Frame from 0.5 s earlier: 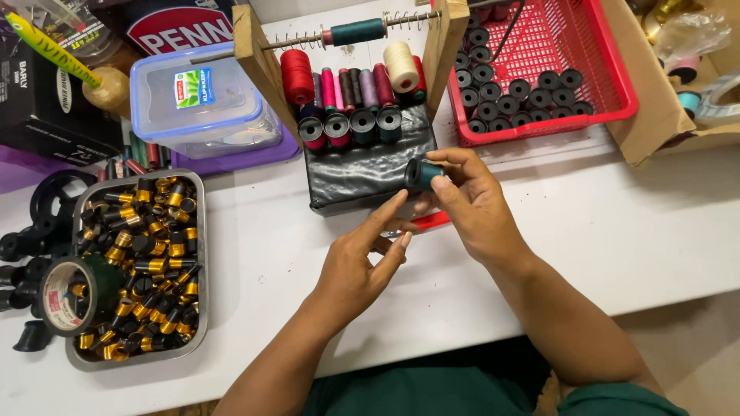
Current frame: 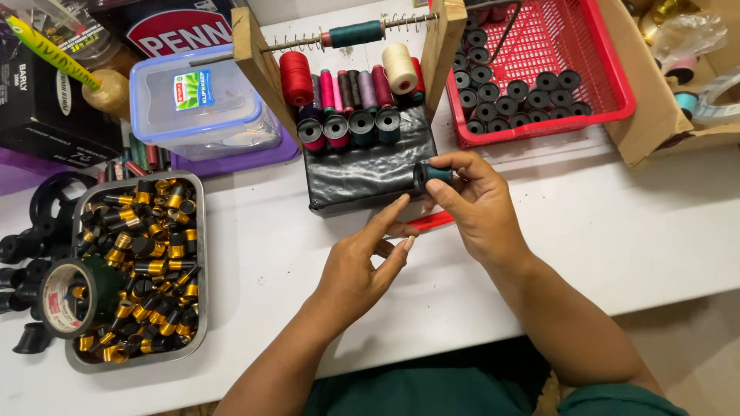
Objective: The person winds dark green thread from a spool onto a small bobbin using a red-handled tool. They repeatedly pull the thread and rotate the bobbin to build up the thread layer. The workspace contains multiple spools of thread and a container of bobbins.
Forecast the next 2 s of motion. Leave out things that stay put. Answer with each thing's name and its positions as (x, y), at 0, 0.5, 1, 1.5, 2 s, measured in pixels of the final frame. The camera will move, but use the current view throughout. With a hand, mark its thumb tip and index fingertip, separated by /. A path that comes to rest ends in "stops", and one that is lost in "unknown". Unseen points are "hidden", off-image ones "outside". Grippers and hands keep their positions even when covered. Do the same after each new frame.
small black bobbin wound with dark green thread: (435, 176) (429, 173) (417, 193) (394, 229) (419, 179)
left hand: (408, 244)/(407, 195) (399, 235)/(397, 191) (385, 224)/(383, 187) (332, 203)/(330, 183) (372, 225)/(369, 223)
right hand: (431, 183)/(432, 163) (437, 181)/(431, 158) (432, 191)/(420, 176) (396, 241)/(389, 214) (418, 193)/(429, 174)

